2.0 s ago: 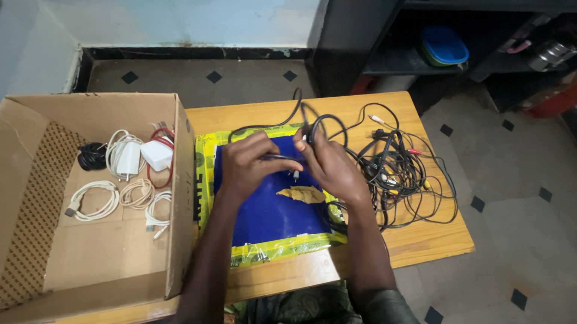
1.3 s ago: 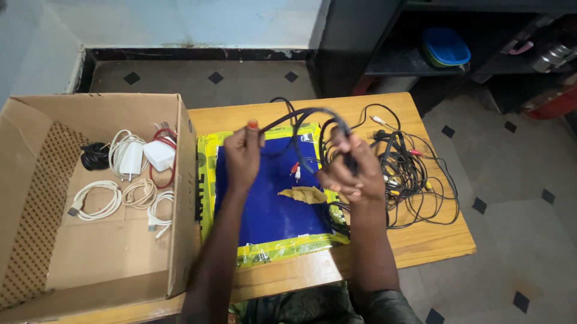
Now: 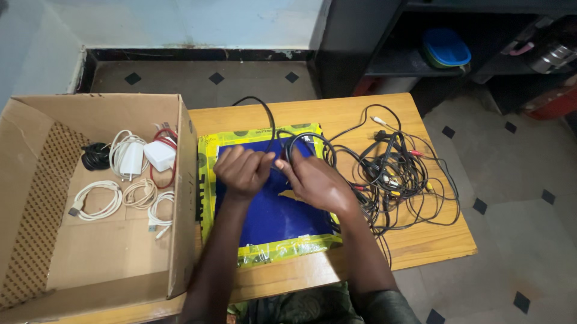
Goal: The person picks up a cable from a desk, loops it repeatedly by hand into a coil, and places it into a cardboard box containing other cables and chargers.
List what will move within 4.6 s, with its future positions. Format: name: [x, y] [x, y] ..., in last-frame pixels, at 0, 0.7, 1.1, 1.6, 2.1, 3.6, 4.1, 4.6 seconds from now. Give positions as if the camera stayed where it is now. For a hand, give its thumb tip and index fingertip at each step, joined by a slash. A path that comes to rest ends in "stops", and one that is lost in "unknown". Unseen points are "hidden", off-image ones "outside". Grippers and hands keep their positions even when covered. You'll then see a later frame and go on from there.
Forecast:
thick black cable: [307, 147] [302, 144] [362, 121] [355, 131] [324, 135] [364, 120] [321, 120] [306, 131]
left hand: [275, 148]/[262, 159] [263, 144]/[272, 142] [313, 163]/[309, 154] [306, 168]/[299, 162] [288, 158]/[263, 161] [308, 156]/[309, 136] [288, 165]/[289, 160] [285, 147]/[290, 126]
right hand: [277, 163]/[293, 164] [346, 157]/[332, 165] [388, 130]/[377, 124] [327, 128]/[323, 131] [296, 143]/[307, 146] [412, 135]/[384, 116] [291, 137]/[301, 127] [288, 135]/[294, 148]

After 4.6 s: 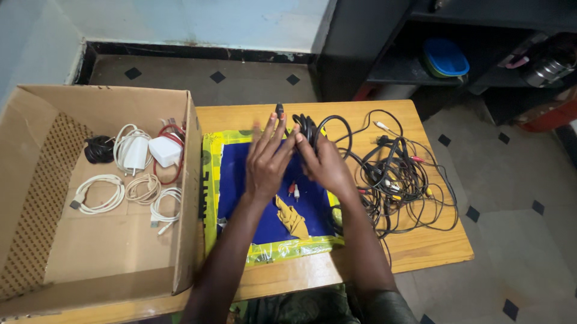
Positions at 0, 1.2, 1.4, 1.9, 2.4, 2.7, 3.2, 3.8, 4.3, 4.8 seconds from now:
thick black cable: [313, 132] [274, 139] [264, 135] [271, 139] [283, 147] [280, 145] [279, 151] [282, 159] [278, 157] [284, 158]
left hand: [292, 148]/[298, 127] [265, 138]/[263, 128] [257, 131]/[253, 121] [276, 143]/[266, 125] [277, 146]/[272, 129] [277, 145]/[272, 129] [273, 145]/[271, 133] [272, 144]/[271, 133] [268, 144]/[266, 131] [276, 145]/[278, 136]
right hand: [296, 136]/[301, 149] [263, 173]/[267, 155] [263, 174]/[263, 166] [294, 141]/[288, 118] [288, 130]/[302, 115] [288, 146]/[300, 116] [286, 150]/[291, 138] [286, 157]/[286, 154] [291, 156]/[288, 153] [294, 154]/[289, 153]

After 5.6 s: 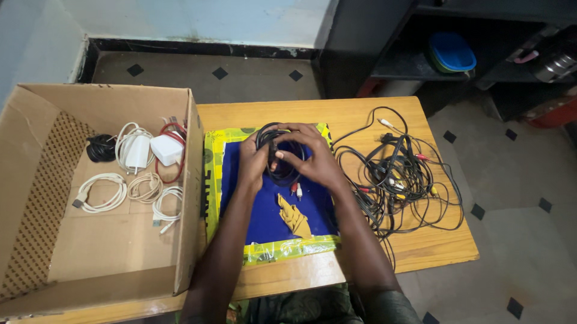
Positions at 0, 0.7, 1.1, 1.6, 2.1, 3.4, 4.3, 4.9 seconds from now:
thick black cable: [279, 154] [280, 156] [281, 156] [284, 155] [287, 157] [264, 136] [252, 135] [252, 136]
left hand: [274, 138]/[278, 130] [279, 145]/[286, 130] [281, 144]/[287, 130] [274, 133]/[285, 132] [267, 129]/[289, 139] [276, 136]/[235, 118] [245, 122]/[235, 118] [221, 121]/[228, 124]
right hand: [279, 157]/[278, 140] [283, 145]/[285, 116] [286, 141]/[292, 122] [288, 141]/[286, 119] [289, 143]/[283, 125] [267, 167]/[274, 139] [267, 185]/[265, 171] [275, 162]/[278, 155]

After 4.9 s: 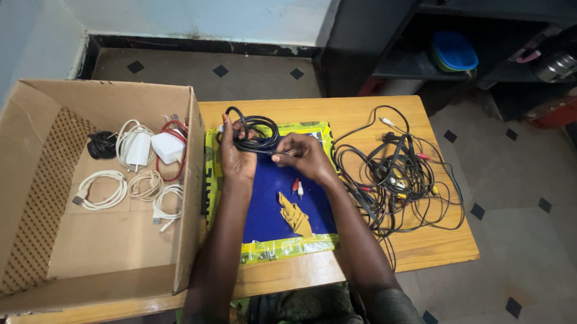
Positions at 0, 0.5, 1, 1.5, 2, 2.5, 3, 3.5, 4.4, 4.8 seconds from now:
thick black cable: [253, 133] [257, 133] [263, 137] [263, 134] [267, 131] [273, 136] [290, 139] [286, 145] [278, 146] [264, 134]
left hand: [223, 119]/[229, 121] [223, 124]/[231, 124] [246, 122]/[255, 107] [272, 124]/[251, 109] [279, 126]/[234, 104] [274, 125]/[255, 110] [275, 127]/[272, 129] [272, 129]/[265, 145] [265, 125]/[263, 133] [252, 121]/[247, 131]
right hand: [276, 160]/[279, 152] [282, 149]/[278, 136] [285, 144]/[278, 140] [299, 124]/[278, 138] [287, 145]/[287, 125] [288, 138]/[286, 135] [294, 133]/[292, 131] [293, 143]/[294, 123] [291, 150]/[277, 131] [284, 156]/[279, 142]

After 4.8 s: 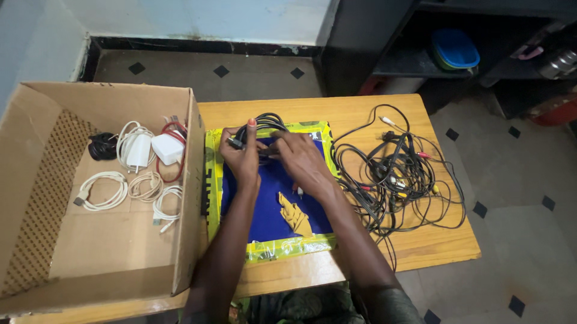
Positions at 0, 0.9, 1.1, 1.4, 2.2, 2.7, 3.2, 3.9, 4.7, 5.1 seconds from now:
thick black cable: [263, 135] [265, 133] [263, 135] [259, 132] [265, 131] [285, 122] [281, 123] [277, 123] [278, 126] [284, 133]
left hand: [251, 122]/[246, 132] [261, 132]/[241, 111] [257, 130]/[234, 111] [252, 128]/[226, 111] [239, 123]/[245, 110] [266, 128]/[269, 129] [271, 131]/[266, 128] [255, 125]/[254, 123] [262, 126]/[255, 119] [272, 129]/[264, 118]
right hand: [283, 157]/[278, 143] [279, 159]/[276, 139] [279, 160]/[276, 147] [274, 160]/[274, 151] [268, 158]/[266, 141] [283, 148]/[277, 131] [283, 144]/[278, 130] [275, 156]/[266, 136] [288, 131]/[307, 105] [293, 130]/[304, 108]

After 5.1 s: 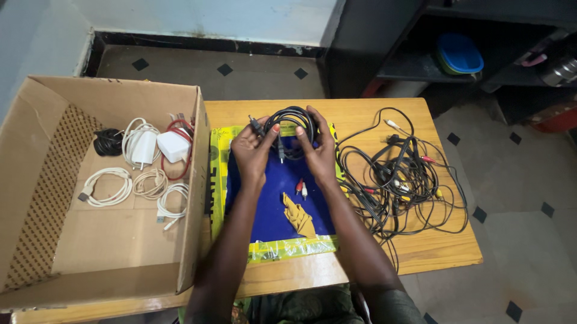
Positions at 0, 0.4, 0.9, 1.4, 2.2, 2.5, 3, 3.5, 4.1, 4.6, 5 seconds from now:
thick black cable: [289, 132] [300, 128] [283, 144] [228, 160] [232, 187] [232, 187] [217, 184] [97, 223] stops
small yellow cloth: [298, 217] [298, 217] [298, 217] [298, 217] [298, 217] [298, 217] [298, 217] [298, 217] [277, 215] [261, 214] [268, 212]
left hand: [278, 128]/[269, 117] [279, 132]/[270, 114] [264, 169]/[250, 142] [200, 179]/[196, 151] [215, 189]/[215, 168] [215, 193]/[214, 175] [204, 182]/[197, 154] [299, 186]/[300, 156] [290, 177]/[298, 161] [299, 146]/[291, 132] [295, 137]/[289, 132]
right hand: [298, 130]/[310, 108] [313, 120]/[324, 100] [301, 127]/[303, 100] [237, 154]/[241, 120] [253, 199]/[236, 161] [244, 198]/[242, 167] [234, 179]/[230, 155] [302, 186]/[292, 159] [271, 220]/[273, 210] [259, 221]/[258, 213] [262, 216]/[261, 209]

